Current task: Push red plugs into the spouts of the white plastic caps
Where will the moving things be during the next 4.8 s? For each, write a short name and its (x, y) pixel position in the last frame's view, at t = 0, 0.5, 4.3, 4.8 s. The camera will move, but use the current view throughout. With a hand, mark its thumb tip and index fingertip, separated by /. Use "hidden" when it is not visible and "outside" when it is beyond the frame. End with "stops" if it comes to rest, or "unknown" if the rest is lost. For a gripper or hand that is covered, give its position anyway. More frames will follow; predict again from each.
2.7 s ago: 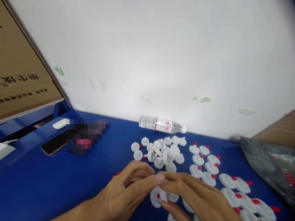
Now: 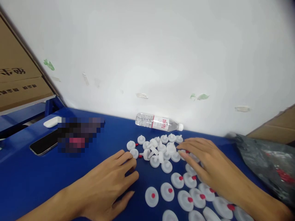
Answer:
left hand: (131, 191)/(130, 188) (132, 183)/(127, 185) unknown
right hand: (182, 155)/(176, 148) (181, 158)/(176, 154) unknown

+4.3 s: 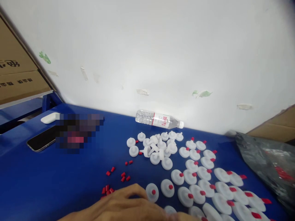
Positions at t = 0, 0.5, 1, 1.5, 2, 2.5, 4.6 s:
white plastic spout cap: (180, 137) (180, 137) (180, 137) (180, 137) (180, 137) (180, 139) (169, 185)

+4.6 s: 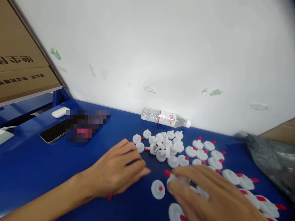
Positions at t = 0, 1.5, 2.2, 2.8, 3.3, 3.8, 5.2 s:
white plastic spout cap: (177, 182) (188, 137) stops
white plastic spout cap: (178, 147) (189, 149) (175, 183) (176, 181) (177, 179) (184, 151) (182, 151)
small red plug: (167, 173) (191, 134) stops
small red plug: hidden (138, 161) (145, 170) (155, 185) (165, 171) (184, 143) hidden
left hand: (147, 168)/(145, 167) (134, 155)/(137, 161) (148, 177)/(161, 178) (147, 182)/(155, 193) (146, 172)/(152, 170) (139, 161)/(140, 166) (146, 167)/(148, 168)
right hand: (190, 184)/(172, 176) (192, 158)/(186, 145) (188, 194)/(163, 182) unknown

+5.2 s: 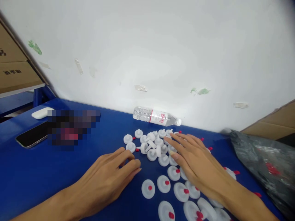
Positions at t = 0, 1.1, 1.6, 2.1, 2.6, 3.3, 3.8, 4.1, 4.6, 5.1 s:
white plastic spout cap: (168, 141) (161, 187) (156, 189) (170, 156) (178, 137) (173, 141) stops
white plastic spout cap: (169, 133) (169, 133) (169, 133) (169, 133) (169, 133) (169, 133) (169, 133) (170, 132) (160, 154) (147, 169)
small red plug: hidden hidden (144, 182) (145, 182) (181, 129) hidden hidden hidden hidden (176, 138)
left hand: (136, 167)/(138, 168) (138, 177)/(149, 172) (133, 182)/(148, 181) (137, 181)/(146, 181) (123, 174)/(117, 180) (125, 167)/(117, 174) (130, 166)/(120, 175) (131, 164)/(130, 166) (129, 157)/(138, 154) (134, 165)/(140, 164)
right hand: (172, 153)/(164, 138) (161, 188)/(149, 174) (158, 196)/(149, 186) unknown

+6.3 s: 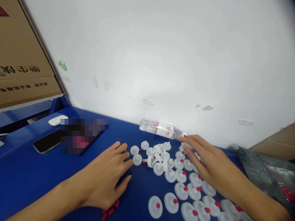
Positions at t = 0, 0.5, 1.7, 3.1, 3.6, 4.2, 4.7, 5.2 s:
white plastic spout cap: (167, 146) (167, 146) (171, 147) (159, 184) (155, 187) (166, 172) (169, 149) (169, 150)
small red plug: (185, 136) hidden hidden (187, 147) stops
small red plug: hidden hidden hidden hidden (145, 183) (158, 170) (166, 157) (171, 146)
left hand: (129, 175)/(125, 178) (128, 175)/(124, 182) (134, 168)/(146, 168) (139, 183)/(151, 180) (141, 181)/(147, 184) (142, 181)/(142, 183) (138, 172)/(133, 180) (134, 171)/(127, 179)
right hand: (186, 151)/(177, 138) (182, 154)/(175, 142) (180, 162)/(170, 145) (162, 188)/(152, 178) (169, 195)/(157, 202) (169, 183)/(161, 184) (176, 158)/(168, 147) (174, 165)/(172, 163)

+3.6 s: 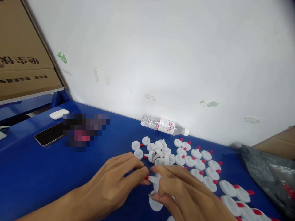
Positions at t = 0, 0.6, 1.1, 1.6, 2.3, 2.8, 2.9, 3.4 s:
white plastic spout cap: (157, 182) (169, 168) (171, 145) stops
white plastic spout cap: (171, 171) (171, 171) (171, 171) (171, 171) (174, 172) (178, 166) (176, 170) (171, 187)
small red plug: (147, 177) (160, 165) (168, 152) (174, 142) stops
left hand: (143, 175)/(149, 178) (144, 176)/(143, 178) (139, 167)/(134, 174) (135, 166)/(128, 174) (117, 196)/(123, 197) (124, 186)/(129, 195) (129, 184)/(133, 190) (148, 184)/(161, 180)
right hand: (170, 190)/(158, 197) (171, 178)/(163, 179) (177, 154)/(169, 143) (176, 161)/(174, 159) (177, 169)/(176, 177) (178, 168)/(173, 168) (176, 169)/(170, 168) (161, 202)/(159, 174)

